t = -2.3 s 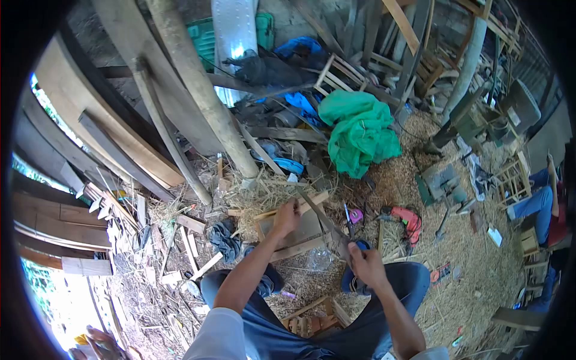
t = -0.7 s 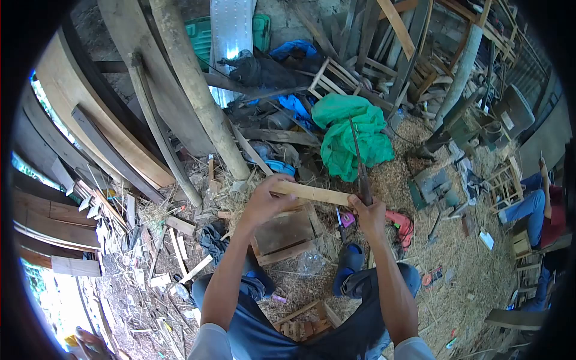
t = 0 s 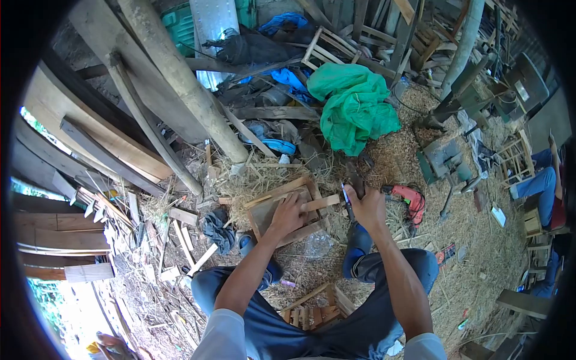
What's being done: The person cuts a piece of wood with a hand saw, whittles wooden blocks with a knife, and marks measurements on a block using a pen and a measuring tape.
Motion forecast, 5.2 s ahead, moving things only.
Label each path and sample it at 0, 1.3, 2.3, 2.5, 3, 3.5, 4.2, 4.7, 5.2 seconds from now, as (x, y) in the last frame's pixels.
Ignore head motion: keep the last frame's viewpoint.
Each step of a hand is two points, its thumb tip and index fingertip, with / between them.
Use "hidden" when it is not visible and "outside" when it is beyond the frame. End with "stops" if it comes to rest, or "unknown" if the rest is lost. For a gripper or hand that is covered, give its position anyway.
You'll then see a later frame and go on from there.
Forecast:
hand saw: (355, 178) (336, 228) (318, 210) (321, 241) (319, 228) (319, 208) (317, 205) (322, 231) (318, 200)
light wooden strip: (315, 204) (317, 206) (318, 203) (319, 204) (315, 191) (319, 199) (323, 206) stops
left hand: (304, 215)/(304, 203) (293, 186)/(288, 179) (299, 188)/(292, 180) (299, 186)/(290, 179) (297, 187)/(289, 181) (296, 188)/(290, 183) (297, 189)/(292, 182) (302, 190)/(293, 182) (303, 190)/(294, 182)
right hand: (347, 187)/(358, 200) (342, 248)/(346, 266) (318, 234)/(319, 248) (318, 260)/(319, 268) (319, 263)/(322, 267) (321, 224)/(331, 242) (317, 221)/(321, 234) (324, 242)/(323, 250) (322, 224)/(320, 244)

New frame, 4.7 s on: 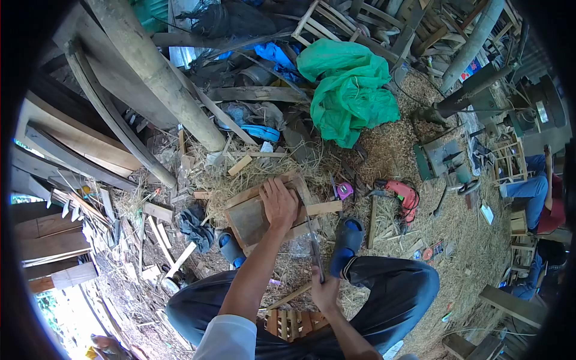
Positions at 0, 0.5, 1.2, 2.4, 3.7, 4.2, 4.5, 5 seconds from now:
hand saw: (314, 245) (308, 207) (315, 252) (329, 245) (341, 163) (324, 140) (351, 152) (288, 143)
light wooden strip: (312, 209) (314, 208) (314, 208) (308, 195) (302, 207) (298, 193) (270, 193) (228, 170)
short wooden offcut: hidden hidden hidden hidden hidden hidden (333, 177) (330, 211)
left hand: (288, 190)/(278, 181) (290, 190)/(279, 181) (290, 189)/(279, 180) (288, 196)/(280, 190) (289, 221)/(285, 206) (290, 196)/(279, 190) (280, 194)/(269, 185) (239, 175)/(232, 166)
right hand: (316, 260)/(315, 266) (313, 236)/(311, 257) (316, 280)/(316, 297) (337, 260)/(342, 269) (328, 206)/(335, 193) (319, 194)/(338, 184) (344, 193)/(363, 194) (310, 180)/(326, 178)

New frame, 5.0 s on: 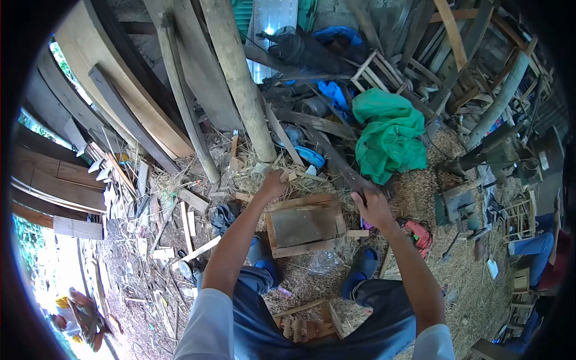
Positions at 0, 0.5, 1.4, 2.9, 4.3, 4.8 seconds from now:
hand saw: (340, 165) (317, 165) (356, 191) stops
black-handled knife: hidden hidden hidden hidden (316, 253) (308, 244)
light wooden strip: (283, 177) (296, 176) (332, 174) hidden (294, 232) (296, 236)
light wooden block: hidden hidden (348, 192) (315, 224) stops
left hand: (291, 183)/(285, 175) (291, 176)/(289, 173) (346, 185)/(336, 182) (377, 234)/(373, 230) (295, 240)/(295, 227) (296, 240)/(297, 235)
right hand: (354, 195)/(364, 198) (334, 182)/(338, 181) (372, 199)/(370, 199) (364, 235)/(372, 227) (315, 256)/(319, 258) (308, 252)/(311, 256)

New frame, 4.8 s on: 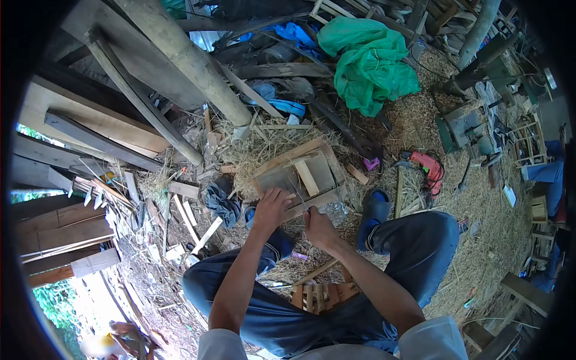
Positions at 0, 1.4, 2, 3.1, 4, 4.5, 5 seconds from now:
black-handled knife: (302, 203) (295, 196) (298, 200) (295, 196) (306, 199) (299, 196) (296, 191)
right hand: (306, 212)/(310, 216) (299, 209)/(304, 211) (301, 212)/(307, 216) (299, 210)/(304, 212) (308, 210)/(315, 213) (302, 209)/(309, 212) (300, 206)/(305, 206)

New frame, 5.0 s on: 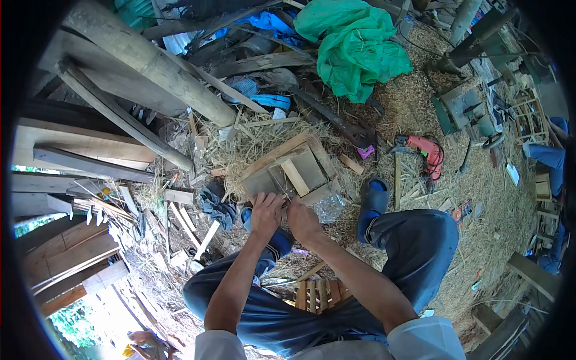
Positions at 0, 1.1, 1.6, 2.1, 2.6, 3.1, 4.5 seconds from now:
black-handled knife: (285, 193) (287, 191) (286, 196) (287, 194) (288, 194) (291, 197) (292, 137)
light wooden strip: hidden hidden hidden (284, 204) (284, 204) (268, 204) (271, 184)
light wooden block: (294, 177) (294, 177) (294, 177) (294, 177) (294, 177) (294, 177) (273, 189)
left hand: (279, 204)/(282, 199) (282, 203)/(282, 197) (280, 203)/(282, 198) (280, 203)/(281, 196) (280, 202)/(281, 196) (271, 203)/(265, 187) (255, 192)/(245, 175)
right hand: (291, 208)/(296, 207) (294, 210)/(299, 207) (294, 211)/(299, 210) (295, 211)/(299, 207) (295, 209)/(300, 207) (292, 205)/(301, 206) (283, 191)/(280, 178)

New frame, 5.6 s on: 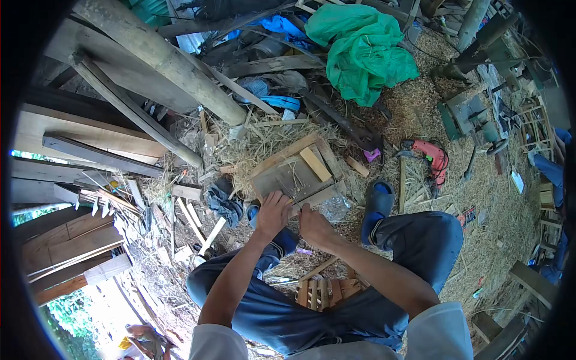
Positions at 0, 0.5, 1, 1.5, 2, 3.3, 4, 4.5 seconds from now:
left hand: (289, 206)/(288, 201) (287, 206)/(289, 202) (287, 207)/(288, 203) (287, 209)/(289, 204) (286, 201)/(282, 190) (291, 203)/(291, 196) (300, 209)/(297, 200) (293, 203)/(290, 197)
right hand: (299, 213)/(306, 214) (302, 216)/(305, 210) (303, 212)/(305, 208) (302, 209)/(304, 207) (302, 209)/(310, 210) (308, 220)/(313, 216) (307, 208)/(313, 209) (305, 210)/(312, 211)

